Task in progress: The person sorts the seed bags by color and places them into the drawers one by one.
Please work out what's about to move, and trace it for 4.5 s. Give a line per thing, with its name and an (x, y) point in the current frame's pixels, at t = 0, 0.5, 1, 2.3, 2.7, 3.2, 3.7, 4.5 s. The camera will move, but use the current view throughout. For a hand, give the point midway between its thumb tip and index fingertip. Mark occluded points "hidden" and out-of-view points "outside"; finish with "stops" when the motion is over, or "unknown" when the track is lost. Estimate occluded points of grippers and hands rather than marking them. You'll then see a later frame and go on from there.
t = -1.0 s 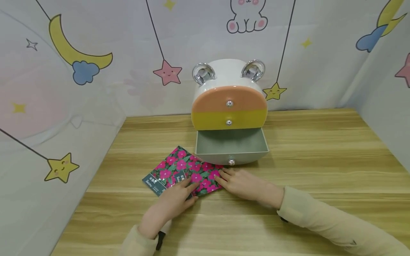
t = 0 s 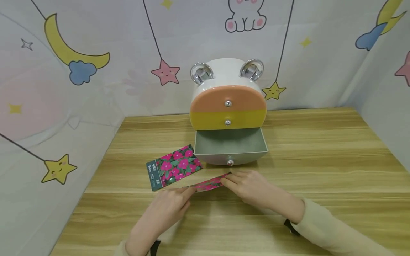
pink flower seed bag: (204, 186) (214, 187) (224, 179) (232, 153) (232, 148) (230, 146) (230, 143) (229, 139)
left hand: (188, 194) (196, 191) (204, 182) (212, 160) (212, 155) (209, 150) (213, 147) (215, 144)
right hand: (223, 180) (237, 183) (250, 177) (260, 156) (256, 152) (253, 148) (245, 146) (243, 142)

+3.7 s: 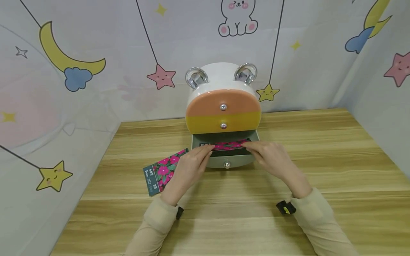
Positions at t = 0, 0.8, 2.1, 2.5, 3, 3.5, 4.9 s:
left hand: (209, 150) (211, 146) (212, 153) (209, 161) (203, 173) (193, 179) (176, 184)
right hand: (241, 148) (239, 144) (235, 150) (231, 157) (221, 165) (210, 172) (185, 181)

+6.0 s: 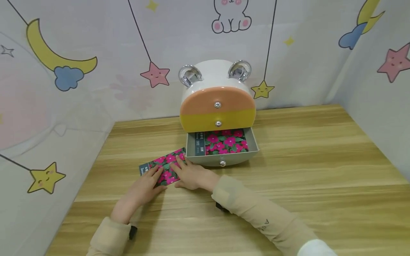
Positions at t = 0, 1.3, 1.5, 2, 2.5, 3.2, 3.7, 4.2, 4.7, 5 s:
pink flower seed bag: (165, 168) (160, 171) (157, 172) (155, 177) (163, 178) (181, 176) (198, 166) (213, 154) (220, 145) (221, 143)
left hand: (162, 176) (147, 179) (143, 179) (138, 183) (142, 187) (160, 185) (177, 175) (193, 159) (202, 151) (205, 148)
right hand: (169, 173) (171, 172) (170, 172) (172, 173) (181, 174) (202, 174) (225, 165) (236, 156) (240, 149) (240, 146)

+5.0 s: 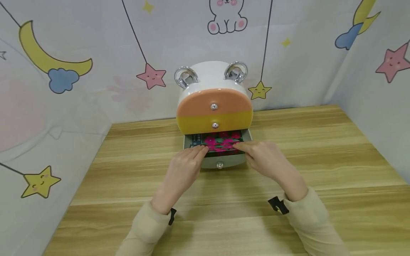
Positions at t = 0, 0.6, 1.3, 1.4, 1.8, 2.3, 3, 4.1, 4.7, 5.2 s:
gray-green drawer: (218, 151) (218, 151) (218, 151) (218, 151) (218, 151) (218, 151) (219, 151) (218, 145) (217, 143) (216, 140)
left hand: (201, 150) (204, 150) (206, 150) (206, 151) (210, 154) (217, 162) (220, 169) (218, 160) (218, 154) (217, 150)
right hand: (237, 148) (234, 146) (233, 145) (233, 145) (240, 137) (247, 122) (242, 105) stops

